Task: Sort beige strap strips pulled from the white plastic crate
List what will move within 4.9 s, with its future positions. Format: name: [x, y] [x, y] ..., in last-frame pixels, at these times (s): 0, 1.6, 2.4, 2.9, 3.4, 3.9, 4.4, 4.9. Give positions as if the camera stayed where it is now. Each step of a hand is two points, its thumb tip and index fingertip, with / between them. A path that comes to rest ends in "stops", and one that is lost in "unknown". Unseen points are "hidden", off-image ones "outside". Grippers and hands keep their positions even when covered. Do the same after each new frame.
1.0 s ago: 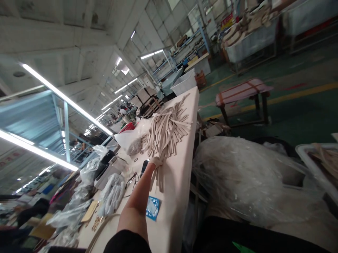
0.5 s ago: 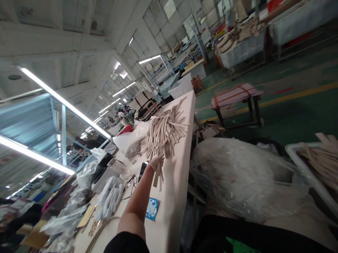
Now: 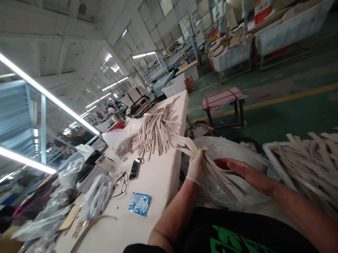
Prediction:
bunch of beige straps: [207, 163] [272, 201] [259, 202] [247, 195] [281, 199] [284, 202] [276, 173] [274, 159]
left hand: [199, 148]/[206, 146] [254, 170]/[256, 174] [211, 167]/[222, 168] [210, 159]/[222, 164] unknown
right hand: [228, 163]/[215, 167] [297, 240]/[277, 234] [254, 196]/[255, 209] unknown

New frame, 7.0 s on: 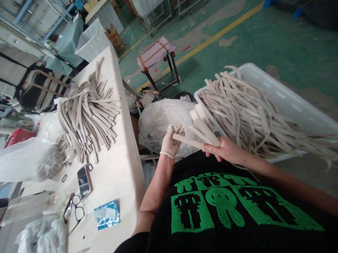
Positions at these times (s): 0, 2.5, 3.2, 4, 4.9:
bunch of beige straps: [209, 139] [252, 142] [244, 134] [255, 150] [254, 137]
left hand: [171, 124]/[176, 126] [234, 131]/[242, 137] [231, 121]/[235, 130] [239, 133]/[243, 139] [239, 124]/[242, 130]
right hand: [202, 146]/[206, 153] [240, 146]/[239, 157] [231, 141]/[229, 149] [239, 151]/[238, 161] [238, 142]/[233, 149]

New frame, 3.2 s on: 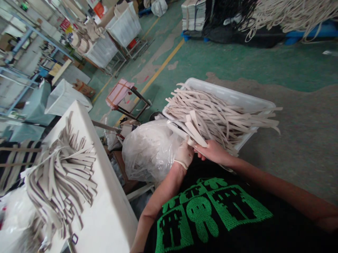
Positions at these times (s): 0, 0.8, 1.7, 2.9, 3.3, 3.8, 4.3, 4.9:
bunch of beige straps: [200, 138] [214, 147] [207, 138] [217, 142] [223, 153] [209, 135] [218, 131] [210, 119]
left hand: [187, 132]/[193, 137] [197, 138]/[203, 141] [192, 132]/[197, 135] [184, 131]/[194, 129] [139, 121]/[140, 114] [196, 149]/[202, 147] unknown
right hand: [194, 147]/[197, 155] [204, 153]/[209, 161] [198, 146]/[200, 153] [207, 152]/[215, 158] [218, 165]/[228, 170] [199, 135]/[205, 144] [206, 120]/[198, 122] [199, 129]/[203, 133]

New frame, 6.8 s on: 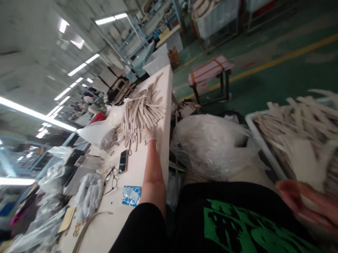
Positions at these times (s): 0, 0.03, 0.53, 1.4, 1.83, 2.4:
bunch of beige straps: hidden hidden [277, 178] [246, 157] [245, 141] [247, 126]
left hand: [155, 126]/[148, 124] [155, 126]/[149, 123] [212, 154]/[210, 153] [214, 148]/[215, 147] [237, 173]/[237, 169] [239, 170]/[233, 174]

